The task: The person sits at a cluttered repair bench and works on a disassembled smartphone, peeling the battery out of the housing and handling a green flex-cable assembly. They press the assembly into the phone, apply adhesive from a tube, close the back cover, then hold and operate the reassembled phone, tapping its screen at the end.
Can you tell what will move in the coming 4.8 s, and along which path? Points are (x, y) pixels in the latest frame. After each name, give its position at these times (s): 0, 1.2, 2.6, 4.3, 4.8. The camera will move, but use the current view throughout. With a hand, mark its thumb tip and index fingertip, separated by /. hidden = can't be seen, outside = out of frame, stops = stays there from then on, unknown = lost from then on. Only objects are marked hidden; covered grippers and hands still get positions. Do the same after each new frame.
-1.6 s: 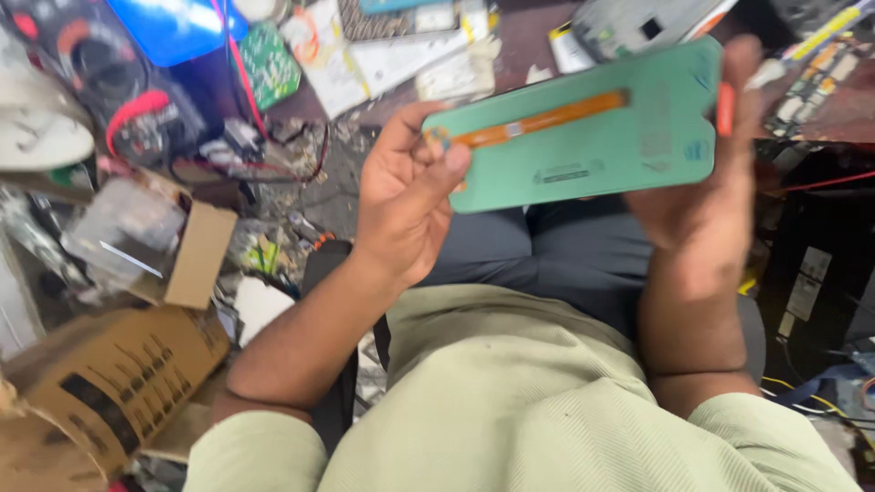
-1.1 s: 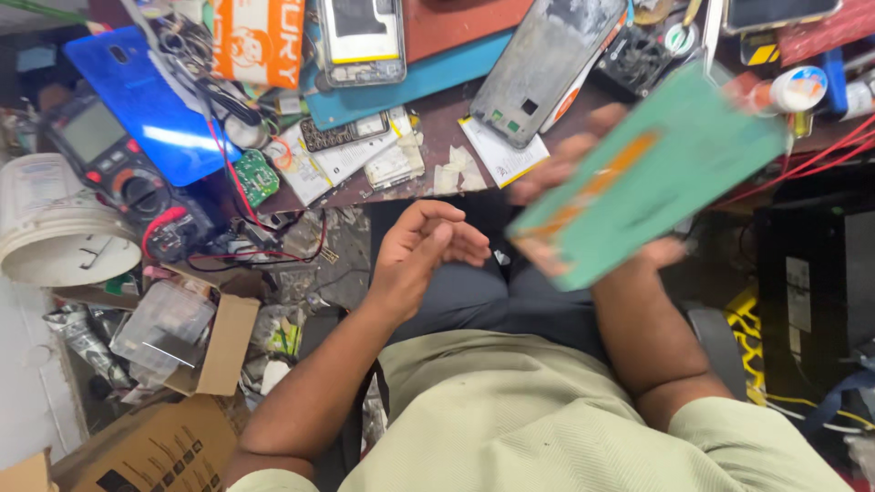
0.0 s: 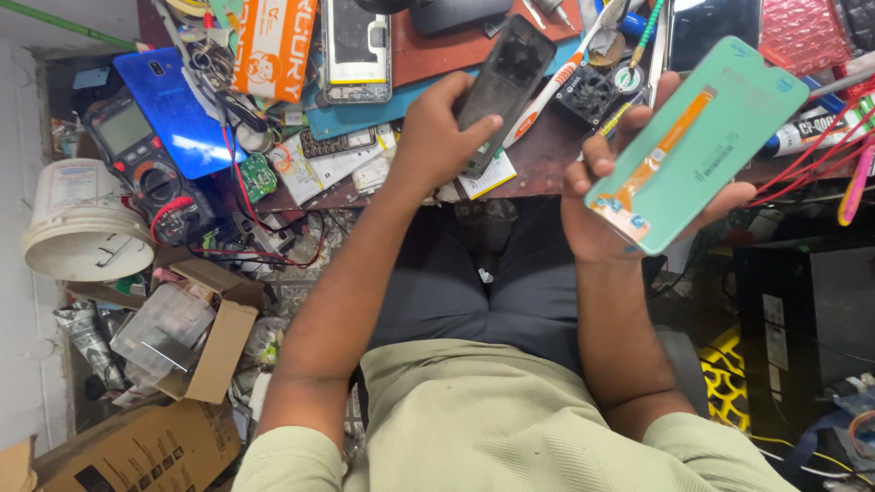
replacement phone screen with green backing and orange flex cable: (697, 144) (477, 217) (563, 132) hidden hidden
black and gray phone frame: (503, 90) (358, 198) (313, 200) (428, 204) (411, 226)
left hand: (497, 123)/(478, 85) (381, 261)/(373, 166) (271, 216)/(333, 152) (423, 212)/(438, 166) (414, 261)/(409, 184)
right hand: (758, 197)/(665, 88) (470, 288)/(494, 167) (615, 149)/(543, 123) unknown

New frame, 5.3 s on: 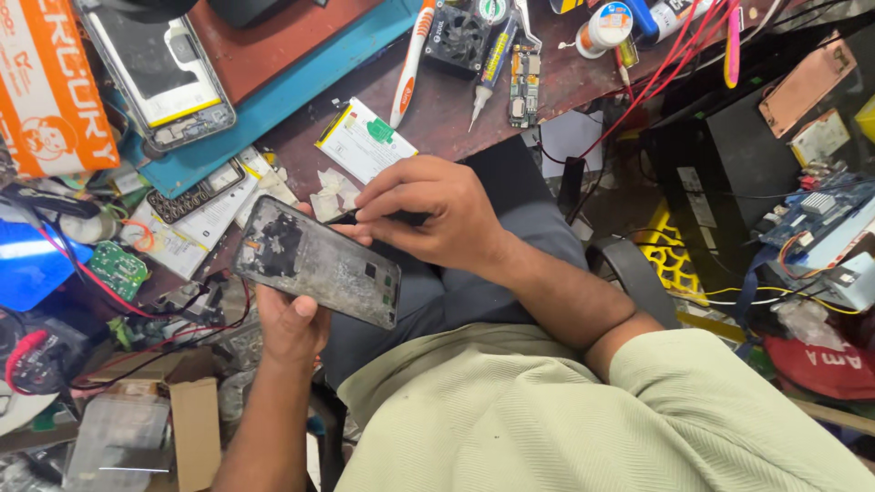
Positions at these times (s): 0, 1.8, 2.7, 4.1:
black and gray phone frame: (319, 262) (334, 250) (317, 236) (303, 227)
CP-0002 adhesive tube: (670, 16) hidden (399, 259) (354, 144)
left hand: (311, 303)/(305, 207) (301, 273)/(343, 208) (266, 251)/(340, 209) (265, 258)/(315, 189)

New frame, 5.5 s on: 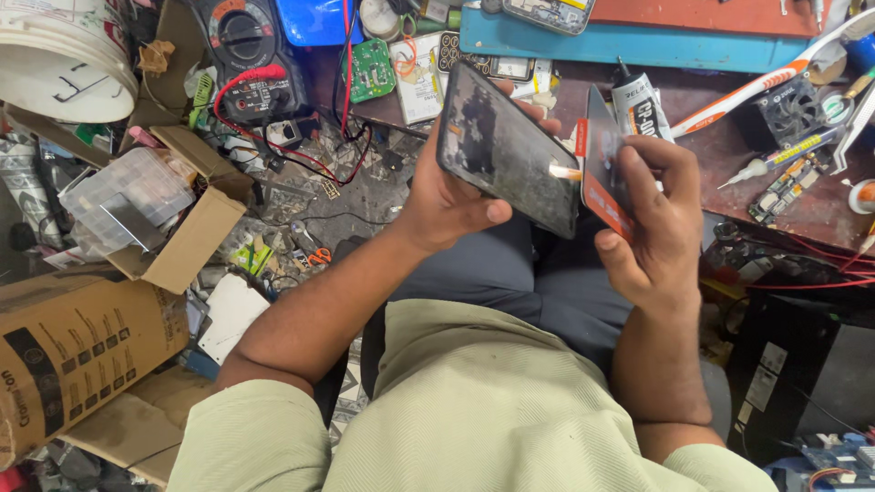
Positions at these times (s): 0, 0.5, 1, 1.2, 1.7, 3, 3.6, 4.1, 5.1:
replacement phone screen with green backing and orange flex cable: (606, 164) (556, 180) (552, 184) (551, 184) (504, 137) hidden hidden hidden hidden
black and gray phone frame: (509, 150) (502, 169) (503, 180) (505, 181) (499, 139) (509, 175) (521, 190) (521, 192) (518, 180)
CP-0002 adhesive tube: (643, 112) (643, 112) (643, 112) (643, 112) (643, 112) (676, 112) hidden hidden hidden
left hand: (509, 211)/(501, 93) (538, 254)/(527, 128) (544, 259)/(534, 136) (548, 253)/(536, 134) (538, 199)/(497, 113) (468, 131)/(543, 122) (501, 179)/(539, 129) (500, 184)/(529, 135) (499, 196)/(526, 144)
right hand: (597, 232)/(624, 149) (544, 242)/(567, 163) (548, 248)/(553, 168) (543, 246)/(547, 166) (532, 204)/(537, 166) (718, 99)/(731, 92) (566, 176)/(598, 144) (535, 193)/(571, 152) (497, 224)/(520, 207)

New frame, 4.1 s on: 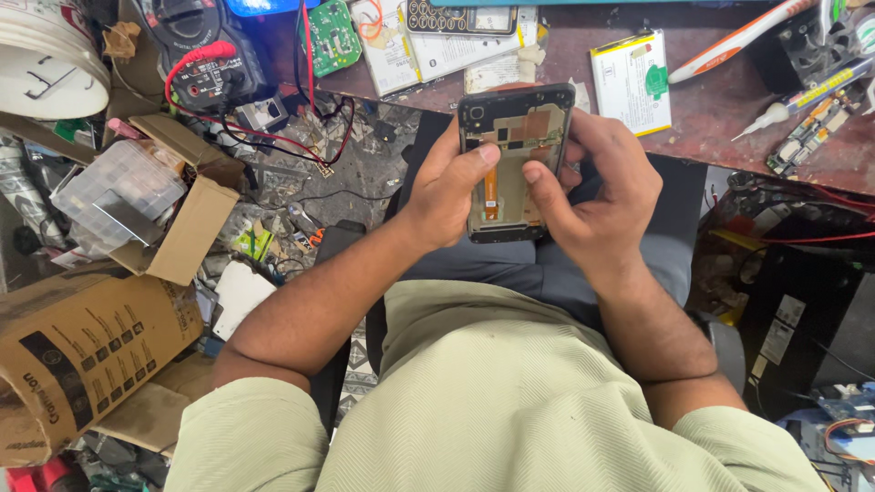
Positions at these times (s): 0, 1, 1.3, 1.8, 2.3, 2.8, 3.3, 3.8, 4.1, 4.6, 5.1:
white phone battery with green sticker: (632, 86) (632, 86) (632, 86) (632, 86) (632, 86) (632, 86) (632, 86) (632, 86) (632, 86) (632, 86) (632, 107)
left hand: (490, 154)/(519, 96) (487, 169)/(514, 107) (488, 176)/(513, 110) (487, 181)/(513, 117) (492, 181)/(514, 121) (493, 177)/(510, 126) (499, 186)/(512, 128) (498, 175)/(521, 127) (496, 178)/(512, 141) (502, 159)/(514, 116) (498, 194)/(507, 78)
right hand: (528, 162)/(564, 113) (488, 199)/(510, 180) (485, 203)/(503, 183) (483, 207)/(498, 190) (485, 208)/(499, 194) (486, 206)/(501, 196) (491, 209)/(509, 194) (495, 206)/(510, 201) (503, 217)/(516, 208) (621, 135)/(656, 96) (611, 136)/(676, 80)

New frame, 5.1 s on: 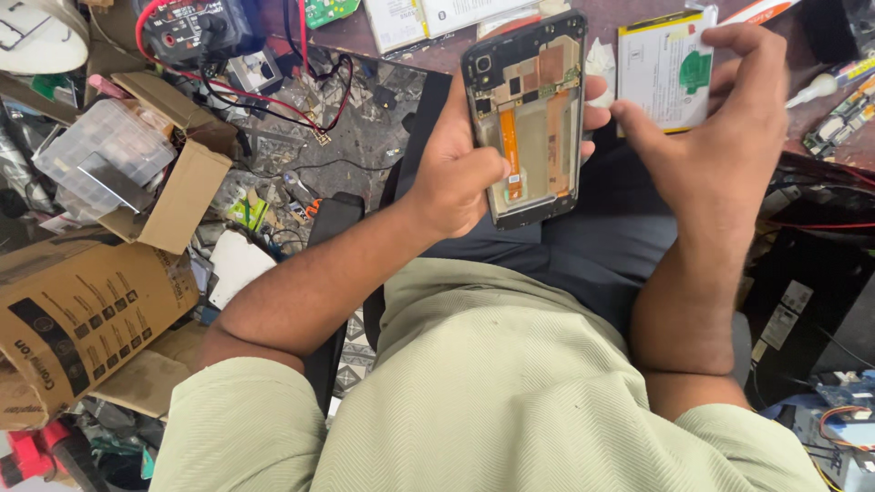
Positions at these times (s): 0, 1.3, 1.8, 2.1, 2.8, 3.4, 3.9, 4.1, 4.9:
black and gray phone frame: (528, 120) (510, 81) (500, 94) (497, 98) (505, 93) (566, 132) (576, 127) (576, 128) (582, 139)
white phone battery with green sticker: (664, 74) (531, 131) (514, 136) (509, 139) (518, 134) (558, 175) (564, 171) (565, 172) (568, 177)
left hand: (508, 168)/(524, 37) (493, 173)/(493, 18) (488, 166)/(491, 7) (493, 133)/outside (495, 103)/(494, 28) (544, 152)/(560, 82) (551, 159)/(574, 94) (550, 160)/(573, 94) (548, 167)/(580, 101)
right hand: (632, 107)/(711, 45) (537, 152)/(574, 94) (524, 151)/(570, 82) (539, 161)/(528, 112) (545, 151)/(562, 87) (588, 137)/(599, 95) (587, 139)/(596, 123) (588, 138)/(595, 120) (589, 158)/(600, 126)

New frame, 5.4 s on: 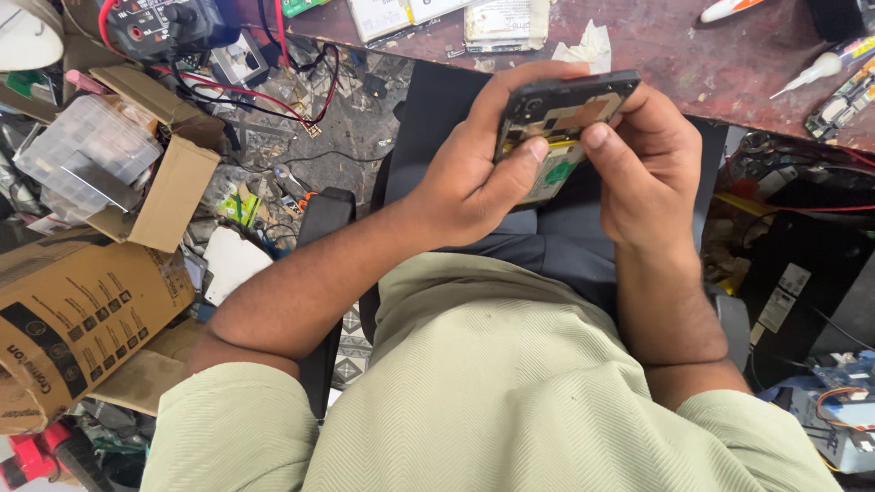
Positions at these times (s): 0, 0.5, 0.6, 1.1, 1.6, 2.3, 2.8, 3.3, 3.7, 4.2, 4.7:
replacement phone screen with green backing and orange flex cable: hidden hidden hidden hidden hidden (527, 149) (512, 153) (511, 171) stops
black and gray phone frame: (561, 126) (547, 124) (547, 127) (568, 135) (499, 88) (541, 144) (545, 144) (550, 168) (547, 168) (546, 166) (551, 162)
white phone battery with green sticker: (552, 171) (541, 166) (542, 168) (561, 169) (517, 130) hidden hidden hidden hidden hidden hidden
left hand: (532, 146)/(553, 82) (528, 129)/(542, 64) (525, 133)/(542, 68) (534, 162)/(553, 107) (462, 97)/(478, 10) (528, 141)/(503, 70) (524, 126)/(495, 86) (528, 145)/(504, 102) (527, 146)/(502, 104) (528, 144)/(503, 104) (533, 141)/(507, 108)
right hand: (593, 130)/(592, 113) (585, 122)/(583, 84) (592, 129)/(589, 84) (596, 142)/(591, 116) (467, 186)/(509, 91) (609, 213)/(530, 153) (583, 154)/(533, 151) (563, 171)/(540, 163) (559, 169)/(541, 163) (554, 169)/(540, 157) (560, 165)/(547, 155)

